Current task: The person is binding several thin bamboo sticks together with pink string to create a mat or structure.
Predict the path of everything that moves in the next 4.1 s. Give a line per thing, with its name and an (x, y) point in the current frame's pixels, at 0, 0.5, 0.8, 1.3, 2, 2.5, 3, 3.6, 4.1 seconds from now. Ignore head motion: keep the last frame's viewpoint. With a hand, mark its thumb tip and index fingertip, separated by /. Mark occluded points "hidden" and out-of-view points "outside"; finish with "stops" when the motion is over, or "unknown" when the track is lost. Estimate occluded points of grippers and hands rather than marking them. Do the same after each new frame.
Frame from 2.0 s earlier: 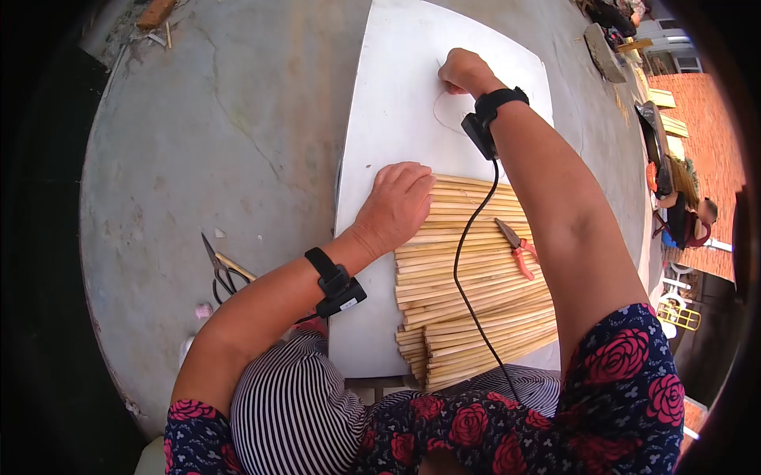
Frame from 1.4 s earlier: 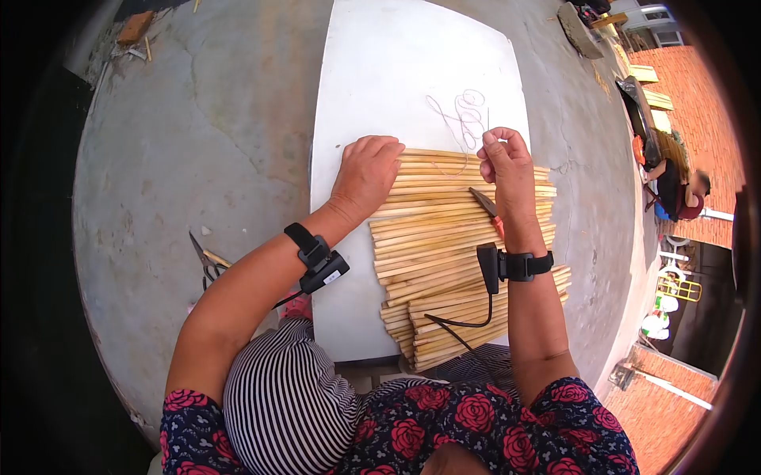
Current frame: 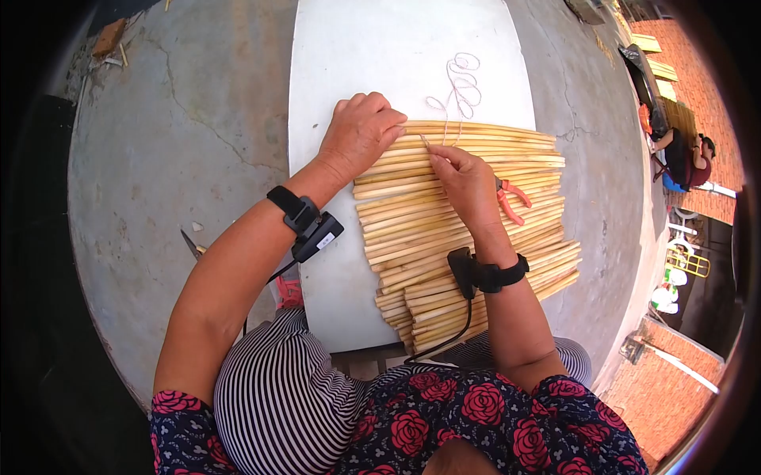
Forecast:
left hand: (398, 132)/(401, 123) (398, 131)/(402, 121) (397, 131)/(402, 122) (398, 132)/(400, 122) (399, 132)/(401, 122) (398, 132)/(401, 120) (396, 134)/(401, 123) (404, 127)/(396, 115) (418, 128)/(396, 136)
right hand: (435, 157)/(433, 150) (434, 153)/(432, 151) (433, 153)/(431, 152) (426, 152)/(428, 155) (425, 157)/(430, 160) (423, 152)/(432, 157) (422, 148)/(428, 156) (426, 148)/(429, 153) (430, 153)/(424, 157)

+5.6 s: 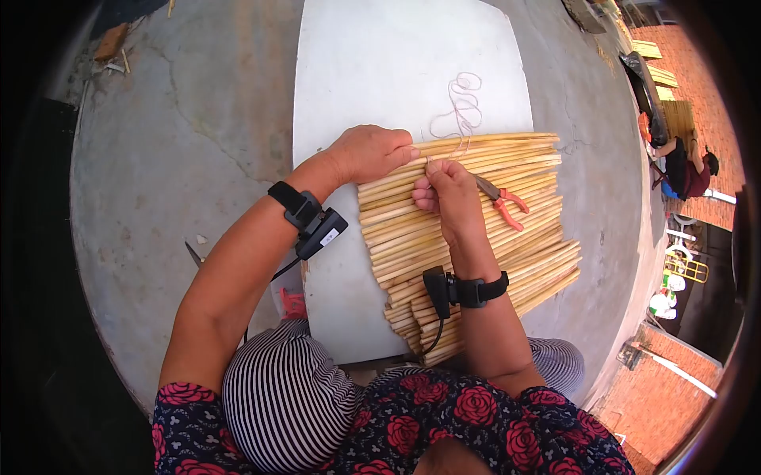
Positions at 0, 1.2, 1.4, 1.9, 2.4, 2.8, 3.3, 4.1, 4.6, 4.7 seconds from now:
metal sewing needle: (428, 162) (415, 136) (411, 136) (404, 132) (404, 132) (404, 132) (404, 132) hidden hidden hidden
mat of thin bamboo sticks: (459, 236) (457, 240) (457, 238) (455, 228) (454, 226) (457, 226) (457, 229) (537, 335) stops
left hand: (418, 154)/(395, 157) (409, 167)/(397, 164) (406, 168)/(391, 164) (393, 162)/(389, 149) (393, 166)/(390, 145) (387, 166)/(387, 146) (387, 158)/(384, 137) outside unknown
right hand: (431, 161)/(427, 170) (421, 167)/(427, 160) (414, 167)/(420, 161) (492, 187)/(491, 190) (584, 278)/(567, 264) (501, 305)/(499, 264) (482, 319)/(479, 271) outside unknown

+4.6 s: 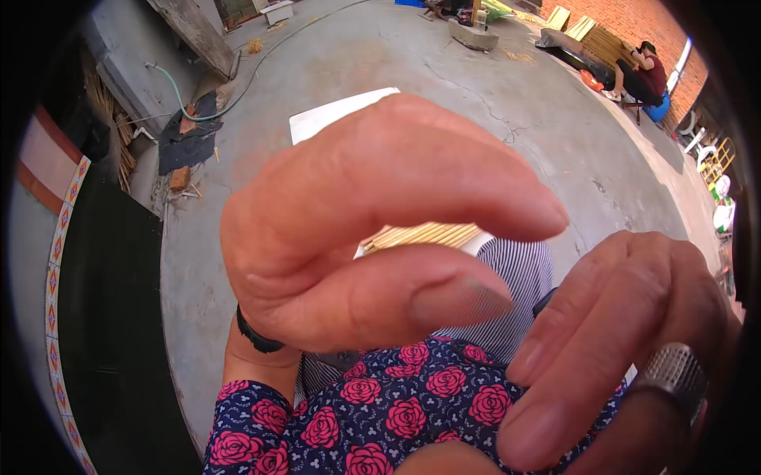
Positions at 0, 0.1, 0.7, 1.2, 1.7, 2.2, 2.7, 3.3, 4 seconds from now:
left hand: (411, 335)/(496, 205) (393, 290)/(482, 210) (401, 207)/(428, 207) (425, 248)/(441, 246) (417, 315)/(430, 309) (425, 316)/(431, 314) (438, 152)/(442, 174) (283, 151)/(289, 145) (217, 166)/(220, 151)
right hand: (630, 467)/(589, 470) (604, 281)/(566, 331) (477, 88)/(460, 114) (512, 89)/(484, 110) (507, 48)/(478, 63) (503, 62)/(479, 76) (456, 68)/(447, 82) (445, 74)/(444, 88) (465, 100)/(468, 108)

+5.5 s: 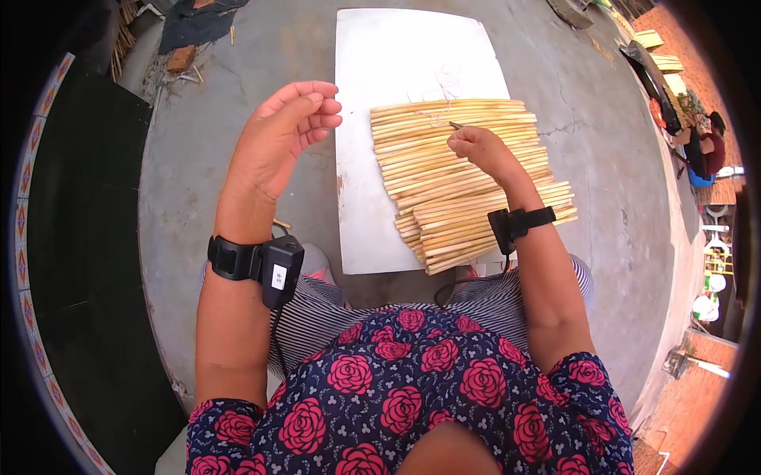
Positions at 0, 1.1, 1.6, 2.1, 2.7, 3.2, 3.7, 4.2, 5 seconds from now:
red-handled needle-nose pliers: (461, 128) (461, 128) (476, 140) (460, 140) (457, 73) (442, 113) (441, 97) (431, 91) (430, 97)
left hand: (315, 95)/(331, 88) (381, 102)/(384, 97) (400, 116)/(399, 105) stops
right hand: (451, 141)/(453, 148) (483, 153)/(485, 144) (491, 160)/(495, 150) (462, 151)/(465, 158) (471, 90)/(458, 88) (450, 130)/(453, 137) (454, 107)/(461, 106) (439, 102)/(454, 102) (433, 108)/(451, 108)

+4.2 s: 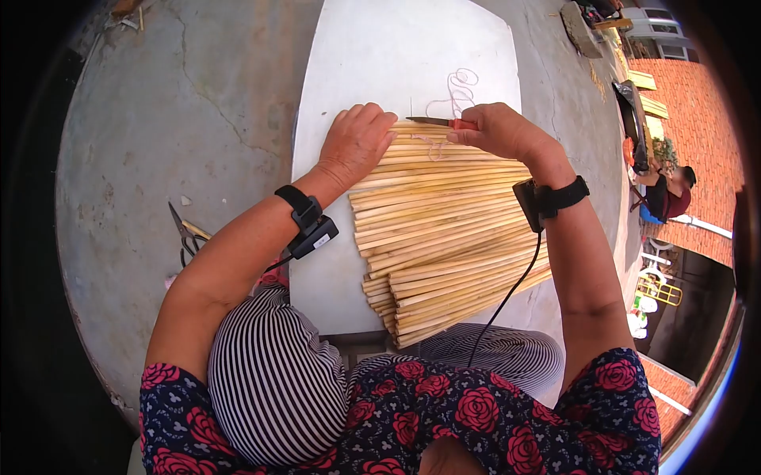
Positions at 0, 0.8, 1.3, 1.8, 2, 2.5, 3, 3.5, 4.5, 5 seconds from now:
red-handled needle-nose pliers: (453, 123) (448, 130) (445, 80) (500, 83) (502, 97) (517, 163) (495, 97) stops
pink string: (459, 93) (459, 93) (444, 106) (459, 102) (459, 102) (459, 102) (459, 102) (414, 105) (422, 99) (447, 48)
metal sewing needle: (411, 109) (406, 106) (402, 59) (391, 69) (391, 69) (391, 69) (391, 69) (391, 69) hidden hidden
right hand: (452, 136)/(467, 136) (441, 139)/(459, 140) (436, 92)/(451, 98) (488, 88)/(492, 98) (491, 101)/(497, 112) (508, 173)/(509, 169) (483, 98)/(496, 99) (404, 97)/(409, 100) (409, 110)/(416, 119) outside

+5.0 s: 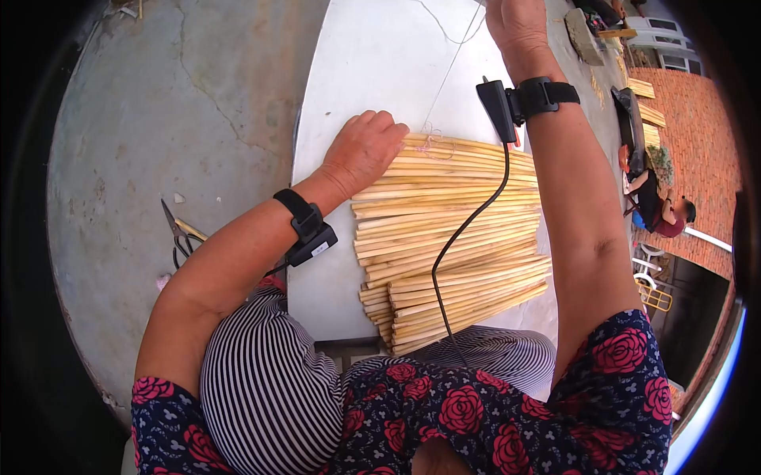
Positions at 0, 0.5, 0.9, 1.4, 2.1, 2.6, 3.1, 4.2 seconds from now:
pink string: (454, 53) (450, 75) (445, 86) (449, 72) (413, 90) (407, 77) stops
right hand: outside (452, 97)/(452, 94) (425, 126)/(434, 128) outside/(473, 2) (416, 125)/(435, 132) (412, 90)/(414, 94) (416, 88)/(419, 90) (496, 184)/(496, 174)

